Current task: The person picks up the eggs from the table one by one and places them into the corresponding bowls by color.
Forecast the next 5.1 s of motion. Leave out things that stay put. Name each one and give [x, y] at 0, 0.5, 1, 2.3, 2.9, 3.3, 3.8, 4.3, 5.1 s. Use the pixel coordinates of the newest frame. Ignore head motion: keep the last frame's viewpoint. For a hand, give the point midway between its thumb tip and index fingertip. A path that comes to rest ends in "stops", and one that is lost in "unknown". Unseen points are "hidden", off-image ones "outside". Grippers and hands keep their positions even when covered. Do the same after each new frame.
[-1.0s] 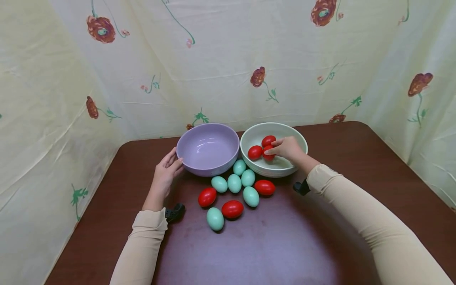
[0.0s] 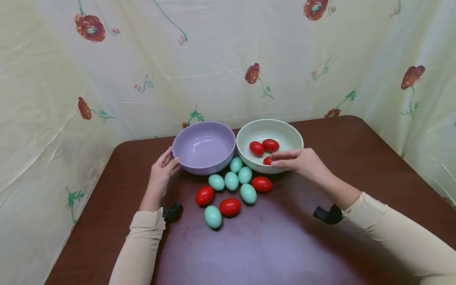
red egg: [261, 184] [261, 184] [261, 184] [261, 183] [260, 184] [261, 183] [265, 181] [269, 165] [261, 139]
right hand: [271, 160] [273, 174] [274, 180] [263, 181] [261, 182] [263, 181] [267, 179] [273, 162] [264, 136]

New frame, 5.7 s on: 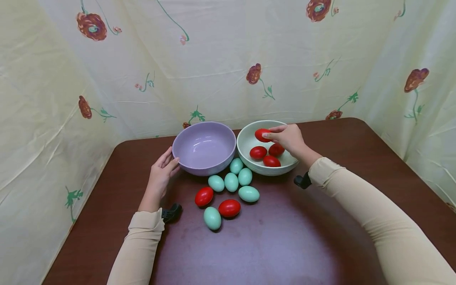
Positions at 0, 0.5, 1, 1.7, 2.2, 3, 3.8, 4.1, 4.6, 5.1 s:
right hand: [266, 132] [263, 131] [261, 134] [261, 140] [262, 140] [256, 144] [252, 174] [251, 176] [252, 182] [251, 188]

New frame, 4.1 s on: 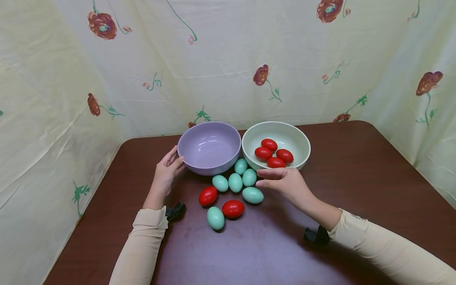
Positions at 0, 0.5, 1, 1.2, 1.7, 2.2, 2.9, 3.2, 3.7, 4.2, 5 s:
mint green egg: [253, 195] [253, 195] [253, 195] [253, 195] [252, 194] [253, 194] [246, 181] [244, 177] [237, 166] [231, 153] [214, 147]
right hand: [256, 177] [256, 183] [256, 190] [255, 191] [253, 192] [252, 192] [246, 179] [245, 173] [237, 163] [230, 149] [212, 144]

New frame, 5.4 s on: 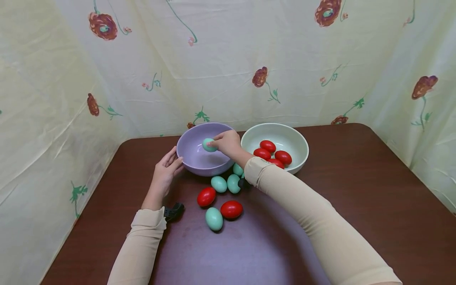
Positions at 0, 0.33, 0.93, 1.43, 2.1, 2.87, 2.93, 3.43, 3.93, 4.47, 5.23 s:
mint green egg: [210, 145] [209, 145] [208, 151] [207, 155] stops
right hand: [208, 142] [208, 144] [206, 152] [206, 155] [207, 150] [204, 146] [204, 147] [217, 172] [228, 196] [233, 205] [232, 207]

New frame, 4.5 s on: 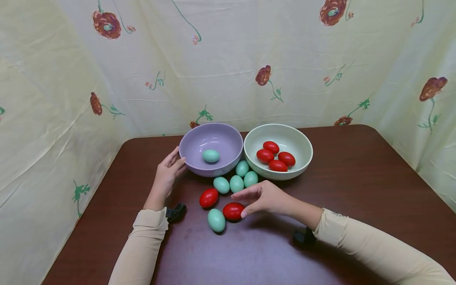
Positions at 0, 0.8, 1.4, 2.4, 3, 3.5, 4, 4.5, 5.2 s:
red egg: [234, 211] [234, 211] [233, 211] [232, 205] [226, 179] [226, 164] [226, 154] [233, 148] [251, 144]
right hand: [236, 207] [235, 208] [234, 210] [232, 202] [227, 177] [226, 162] [227, 151] [233, 145] [252, 142]

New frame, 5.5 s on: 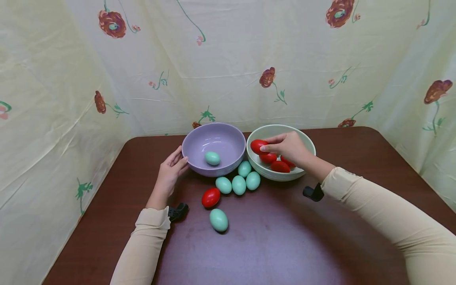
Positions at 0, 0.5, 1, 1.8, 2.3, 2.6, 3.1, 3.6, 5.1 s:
red egg: [260, 147] [261, 155] [261, 156] [263, 159] stops
right hand: [261, 145] [262, 153] [262, 154] [264, 155] [263, 156] [263, 156] [262, 147] [240, 180] [220, 220]

